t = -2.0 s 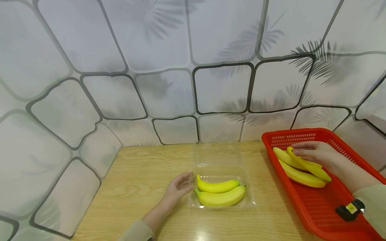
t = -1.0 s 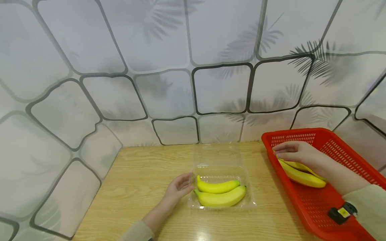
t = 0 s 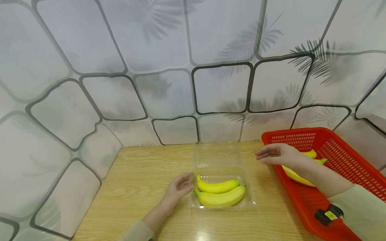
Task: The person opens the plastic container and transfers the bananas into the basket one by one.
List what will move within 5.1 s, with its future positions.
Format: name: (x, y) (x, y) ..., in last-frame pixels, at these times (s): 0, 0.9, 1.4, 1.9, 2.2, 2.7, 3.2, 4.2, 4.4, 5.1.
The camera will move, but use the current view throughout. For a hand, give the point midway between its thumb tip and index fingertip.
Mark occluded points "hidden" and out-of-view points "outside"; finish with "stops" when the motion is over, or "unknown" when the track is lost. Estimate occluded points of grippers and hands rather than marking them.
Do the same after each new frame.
right hand: (257, 157) (237, 165) (230, 170) (225, 174) (224, 177) (222, 183) (216, 190) (204, 187) (203, 187) (203, 191)

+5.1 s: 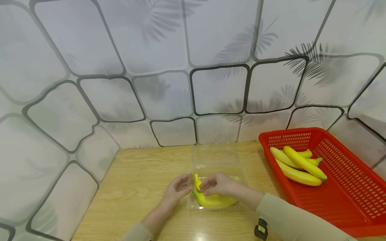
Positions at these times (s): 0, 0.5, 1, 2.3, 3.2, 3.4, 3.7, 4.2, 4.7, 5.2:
bright yellow banana: (200, 185) (200, 185) (200, 185) (214, 189) (213, 187) (214, 185) (214, 182) (218, 174) (223, 163) (234, 158)
right hand: (202, 192) (201, 189) (201, 182) (201, 186) (200, 180) (201, 178) (202, 175) (207, 168) (216, 159) (225, 153)

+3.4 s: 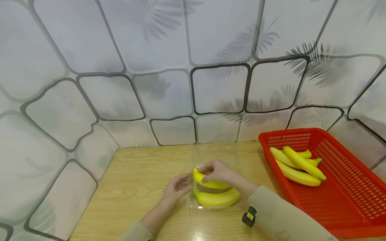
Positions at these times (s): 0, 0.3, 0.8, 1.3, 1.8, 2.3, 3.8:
bright yellow banana: (214, 185) (215, 182) (219, 175) (226, 166) (237, 161) (251, 155) (293, 149)
right hand: (200, 177) (202, 174) (206, 167) (215, 159) (225, 152) (237, 145) (278, 136)

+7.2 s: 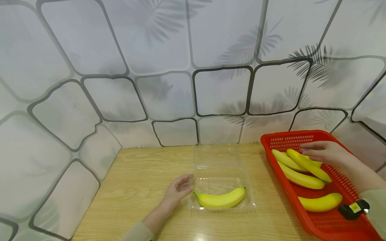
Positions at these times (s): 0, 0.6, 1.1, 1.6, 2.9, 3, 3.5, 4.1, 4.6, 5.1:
right hand: (302, 149) (291, 148) (281, 150) (268, 150) (240, 164) (238, 165) (231, 167) (223, 175) (220, 180) (215, 185)

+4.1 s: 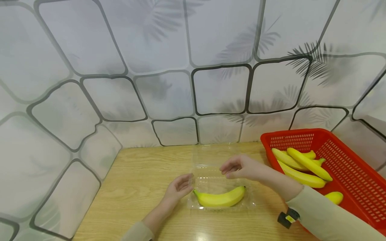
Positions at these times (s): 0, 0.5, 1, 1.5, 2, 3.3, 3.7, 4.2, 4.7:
right hand: (222, 174) (219, 179) (214, 184) (211, 190) (208, 191) (201, 197) (201, 198) (201, 199) (201, 196)

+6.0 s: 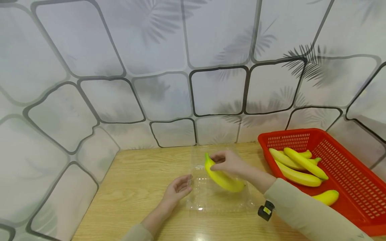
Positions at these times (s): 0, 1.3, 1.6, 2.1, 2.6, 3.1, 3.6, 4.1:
yellow banana with green stem: (222, 179) (245, 150) (258, 147) (277, 150) (288, 158) (293, 169) (295, 186) (299, 191)
right hand: (209, 164) (234, 133) (247, 129) (264, 130) (278, 137) (285, 148) (285, 159) unknown

